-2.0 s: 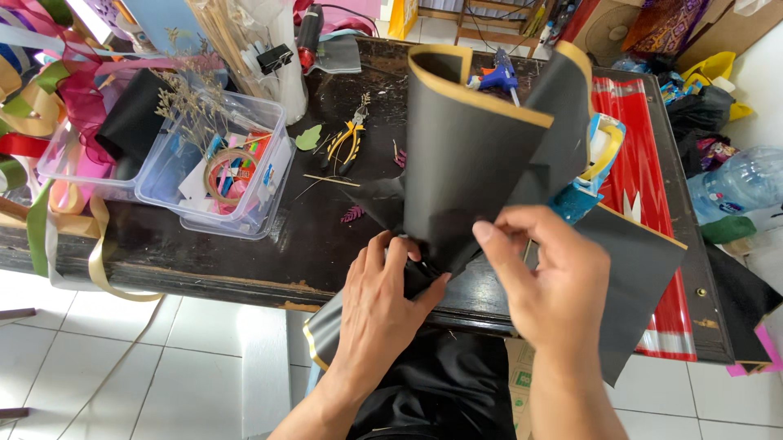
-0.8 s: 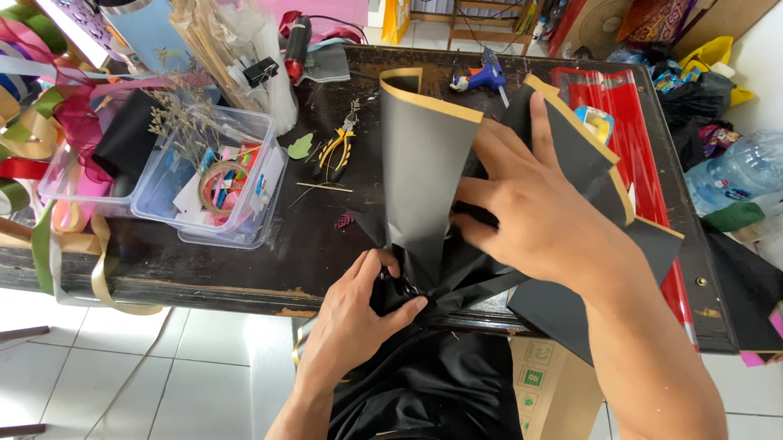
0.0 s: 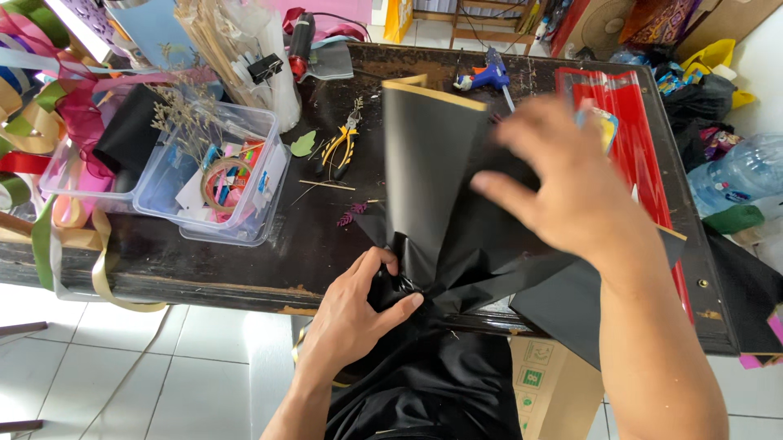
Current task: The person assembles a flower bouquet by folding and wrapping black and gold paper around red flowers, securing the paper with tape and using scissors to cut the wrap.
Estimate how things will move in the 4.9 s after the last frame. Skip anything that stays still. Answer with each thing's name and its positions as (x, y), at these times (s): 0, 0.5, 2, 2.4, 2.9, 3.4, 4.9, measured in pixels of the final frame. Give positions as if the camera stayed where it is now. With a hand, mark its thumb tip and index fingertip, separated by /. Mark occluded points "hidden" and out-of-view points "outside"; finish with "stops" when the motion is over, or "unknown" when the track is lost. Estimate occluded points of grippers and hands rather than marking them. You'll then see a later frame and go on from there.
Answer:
red flower bouquet in black and gold paper: (447, 226) (444, 226) (456, 216) (414, 205) (364, 172) (384, 180) (389, 191)
left hand: (415, 297)/(391, 280) (415, 290)/(388, 275) (407, 310)/(384, 285) (387, 292)/(362, 273) (348, 257)/(326, 254) (374, 263)/(353, 261) (389, 274)/(355, 279)
right hand: (477, 184)/(495, 145) (551, 157)/(572, 152) (538, 137)/(544, 146) (629, 108)/(634, 109) (460, 282)/(453, 282) (399, 298)/(431, 261) (403, 304)/(432, 264)

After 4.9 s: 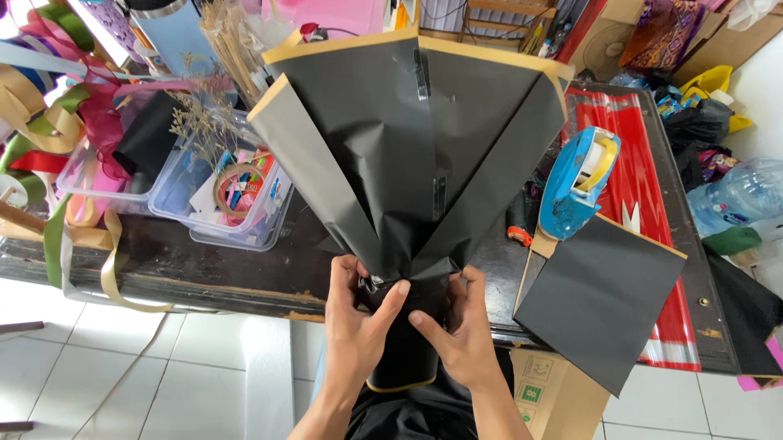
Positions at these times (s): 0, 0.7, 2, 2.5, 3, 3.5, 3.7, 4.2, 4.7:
red flower bouquet in black and gold paper: (404, 202) (418, 207) (382, 181) (391, 189) (400, 193) (400, 194) (400, 193) (396, 185) (395, 195)
left hand: (403, 282)/(368, 286) (421, 290)/(385, 288) (382, 261)/(362, 259) (390, 268)/(369, 266) (402, 285)/(375, 279) (395, 280)/(372, 274) (407, 286)/(381, 278) (404, 276)/(383, 272) (388, 265)/(397, 256)
right hand: (414, 313)/(442, 274) (426, 296)/(462, 268) (586, 207)/(587, 203) (499, 277)/(487, 248) (421, 285)/(429, 285) (418, 275)/(458, 285) (419, 277)/(447, 293) (412, 312)/(452, 257) (404, 317)/(456, 249)

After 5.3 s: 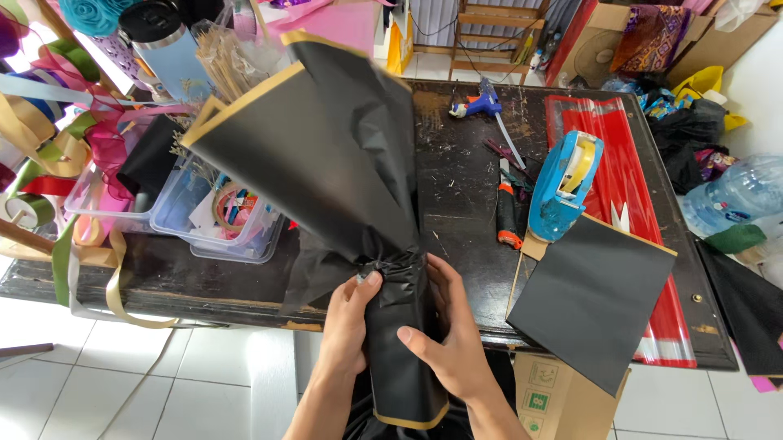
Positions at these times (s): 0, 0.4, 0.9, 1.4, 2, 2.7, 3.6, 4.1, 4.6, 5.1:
red flower bouquet in black and gold paper: (355, 208) (324, 186) (332, 193) (330, 197) (340, 200) (358, 213) (352, 226) (348, 236) (342, 223) (364, 212)
left hand: (379, 271)/(381, 293) (359, 232)/(352, 245) (362, 261)/(367, 244) (363, 262)/(364, 242) (369, 265)/(367, 238) (381, 273)/(383, 252) (392, 278)/(395, 275) (397, 292)/(405, 271) (356, 286)/(377, 287) (363, 288)/(357, 322)
right hand: (401, 327)/(425, 257) (595, 201)/(600, 207) (577, 187)/(576, 199) (578, 188)/(582, 193) (560, 219)/(558, 231) (494, 289)/(488, 290) (409, 273)/(417, 281) (397, 278)/(401, 286) (377, 280)/(397, 277) (372, 297)/(406, 252)

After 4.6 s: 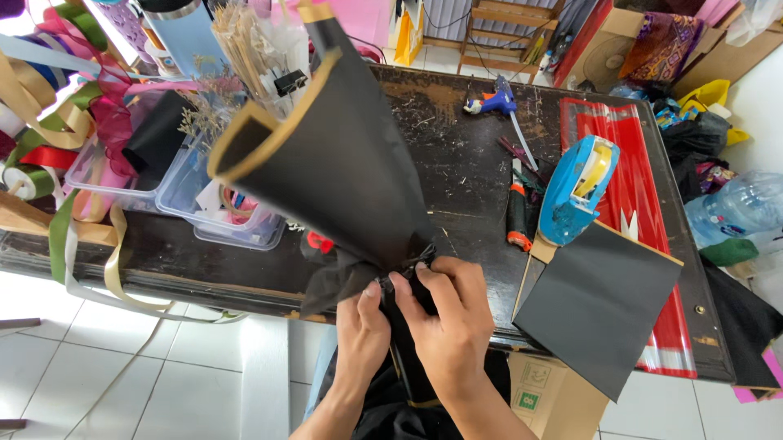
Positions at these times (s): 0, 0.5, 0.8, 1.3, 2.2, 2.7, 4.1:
red flower bouquet in black and gold paper: (361, 214) (385, 204) (406, 194) (412, 232) (408, 241) (433, 269) (387, 242)
left hand: (371, 279)/(389, 281) (379, 282)/(369, 316) (419, 294)/(346, 244) (357, 302)/(339, 233) (354, 284)/(336, 243) (360, 292)/(368, 242) (335, 295)/(322, 240)
right hand: (398, 275)/(419, 273) (389, 292)/(427, 248) (420, 306)/(433, 246) (538, 297)/(539, 280) (535, 285)/(537, 285) (553, 252)/(543, 250) (572, 314)/(571, 318)

